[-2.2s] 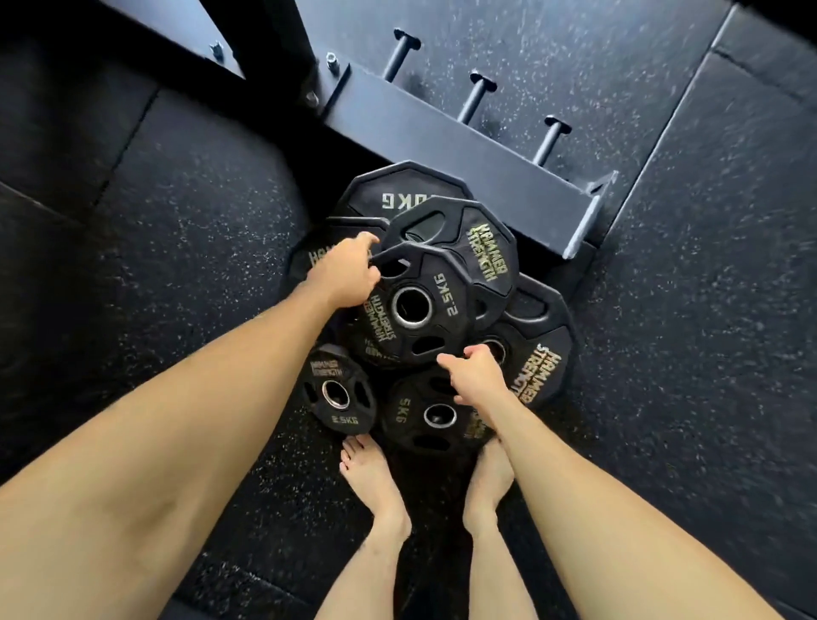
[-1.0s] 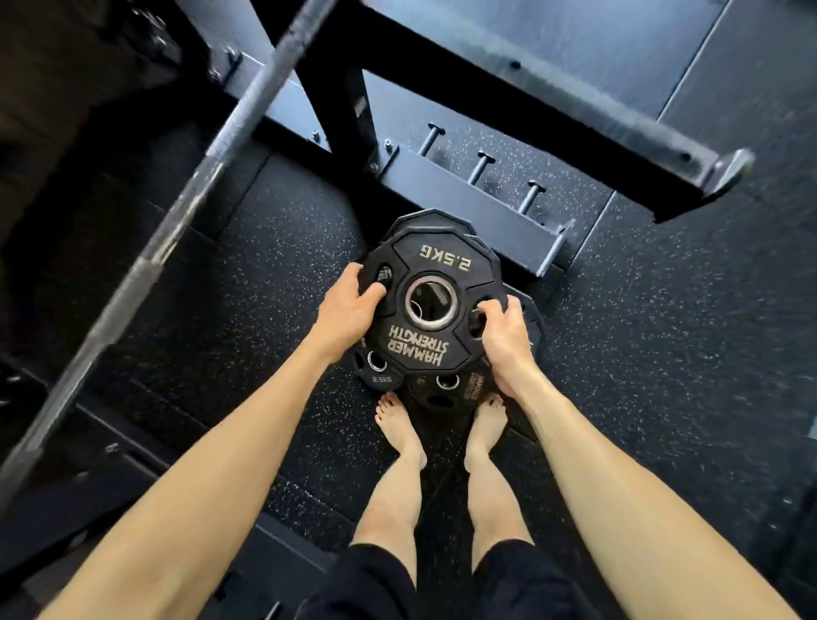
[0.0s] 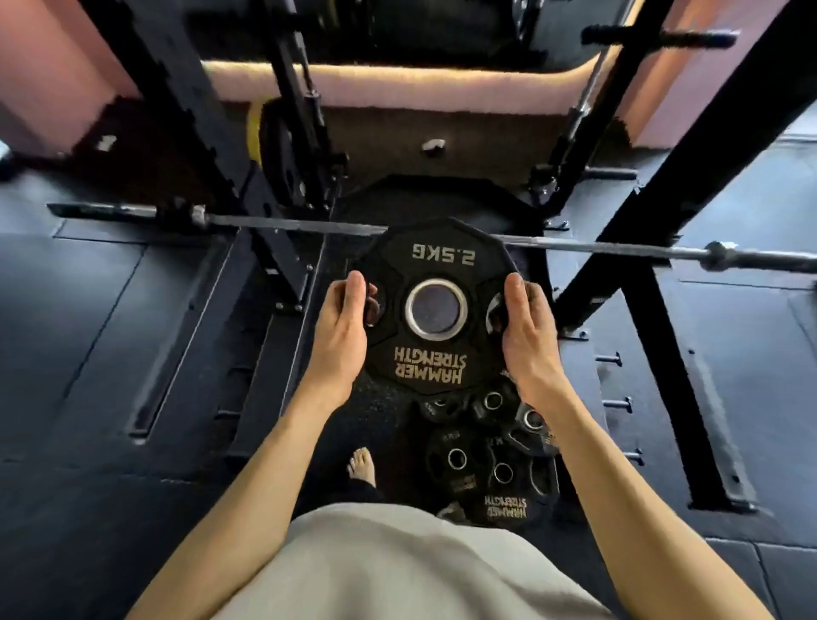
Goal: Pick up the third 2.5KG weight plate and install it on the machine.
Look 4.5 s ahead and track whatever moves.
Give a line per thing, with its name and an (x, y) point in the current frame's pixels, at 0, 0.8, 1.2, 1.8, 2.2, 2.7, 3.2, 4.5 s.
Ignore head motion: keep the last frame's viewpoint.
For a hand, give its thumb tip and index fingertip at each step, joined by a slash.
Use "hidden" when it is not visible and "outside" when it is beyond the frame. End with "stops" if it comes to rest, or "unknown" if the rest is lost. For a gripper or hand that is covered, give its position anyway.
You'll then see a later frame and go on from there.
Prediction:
black 2.5KG weight plate: (435, 309) outside outside outside outside outside outside outside
left hand: (339, 280)/(365, 300) outside outside outside outside outside outside outside
right hand: (501, 276)/(487, 300) outside outside outside outside outside outside outside

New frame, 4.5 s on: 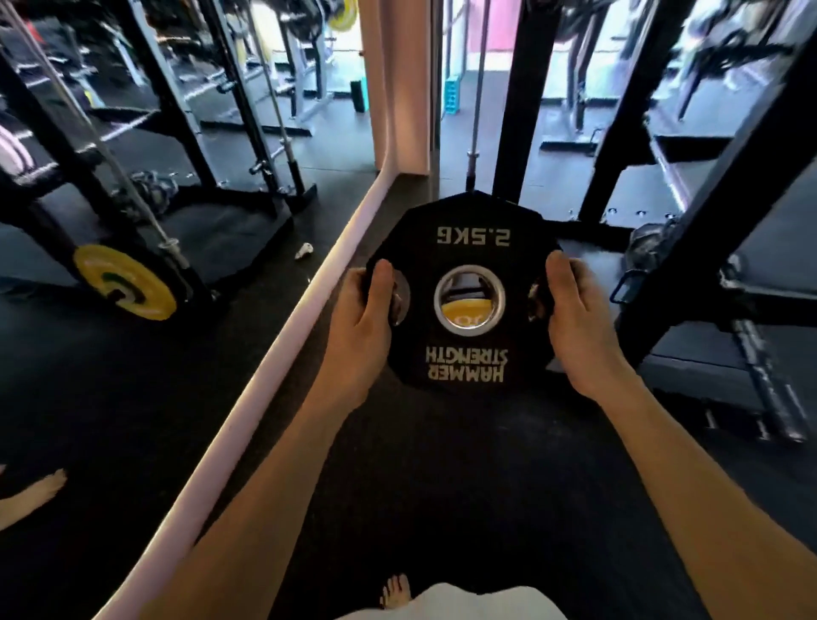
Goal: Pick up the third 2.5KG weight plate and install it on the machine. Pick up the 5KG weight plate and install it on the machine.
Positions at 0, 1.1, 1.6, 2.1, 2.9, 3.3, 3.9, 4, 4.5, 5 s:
black 2.5KG weight plate: (468, 299) outside outside outside outside outside hidden hidden hidden hidden
left hand: (384, 262)/(397, 292) outside outside outside outside outside (467, 219)/(460, 220) (461, 261)/(453, 264) (429, 414)/(420, 414) (478, 484)/(472, 485)
right hand: (552, 247)/(537, 277) outside outside outside outside outside (559, 201)/(569, 213) (549, 248)/(559, 259) (530, 436)/(531, 447) outside

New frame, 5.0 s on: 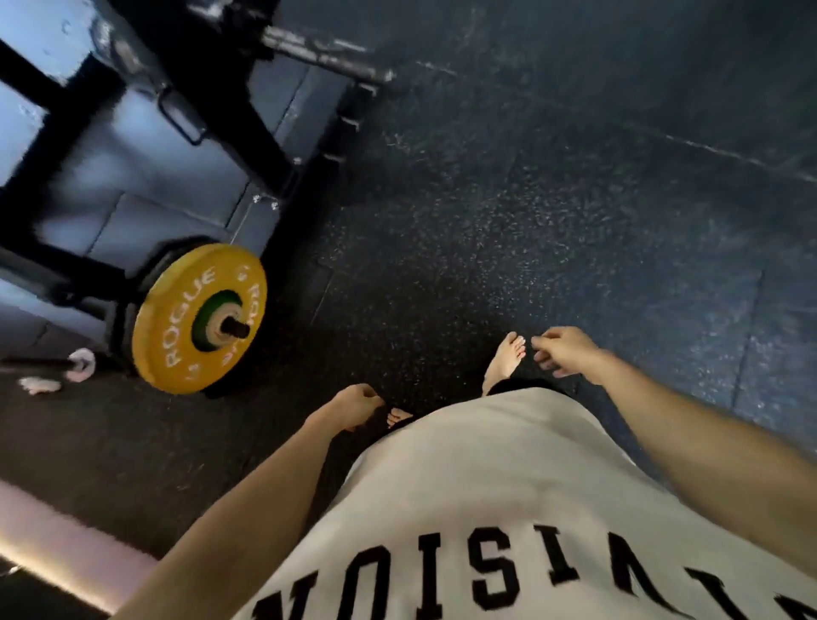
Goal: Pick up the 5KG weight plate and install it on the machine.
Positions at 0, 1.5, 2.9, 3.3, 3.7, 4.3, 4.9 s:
black 5KG weight plate: hidden outside outside outside outside outside (191, 11)
left hand: (380, 399)/(378, 403) outside outside outside outside (214, 10)/(221, 19) (220, 29)/(230, 39)
right hand: (532, 339)/(533, 350) outside outside outside outside outside (174, 11)/(171, 10)

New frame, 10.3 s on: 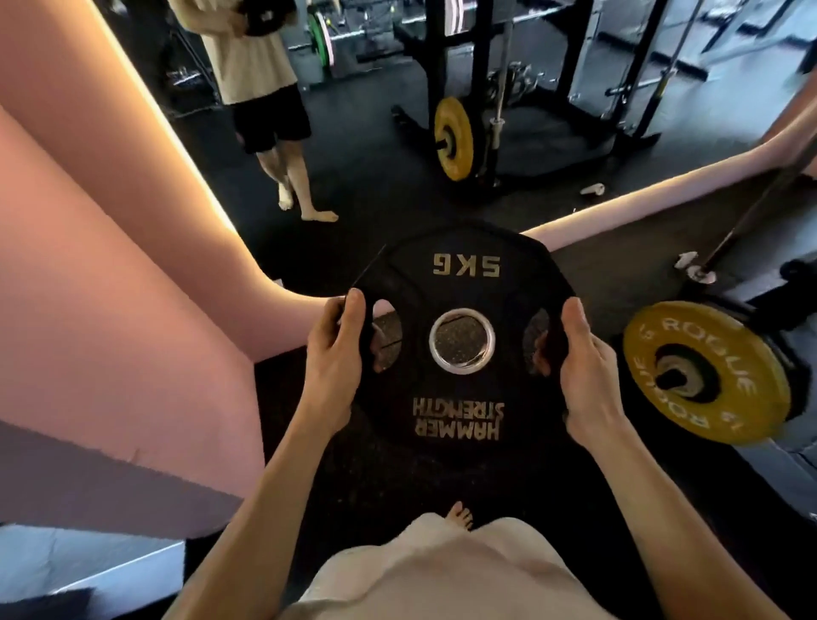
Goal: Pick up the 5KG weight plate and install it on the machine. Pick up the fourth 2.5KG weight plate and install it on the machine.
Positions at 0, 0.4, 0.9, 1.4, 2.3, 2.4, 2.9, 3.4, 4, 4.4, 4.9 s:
black 5KG weight plate: (461, 340) (553, 211) (752, 63) outside outside outside outside outside outside hidden hidden
left hand: (364, 283)/(384, 307) (492, 173)/(498, 200) (701, 41)/(700, 73) outside outside outside outside outside outside/(809, 162) (632, 301)/(613, 307) (512, 377)/(504, 375)
right hand: (572, 292)/(528, 324) (678, 224)/(632, 265) outside outside outside outside outside outside outside (718, 373)/(713, 390) (538, 476)/(529, 488)

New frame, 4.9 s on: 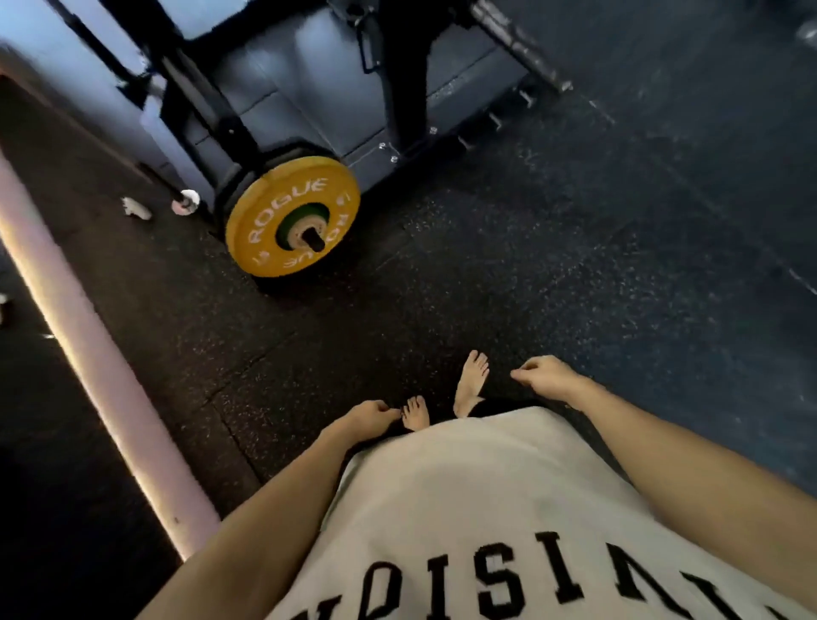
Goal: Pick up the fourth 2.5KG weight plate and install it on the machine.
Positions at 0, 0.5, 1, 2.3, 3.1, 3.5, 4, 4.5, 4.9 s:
left hand: (401, 410)/(391, 417) (507, 341)/(493, 345) (654, 231)/(634, 242) outside outside outside outside outside (386, 23)/(382, 32)
right hand: (509, 373)/(515, 378) (652, 413)/(654, 423) (800, 329)/(797, 340) outside outside outside outside outside outside

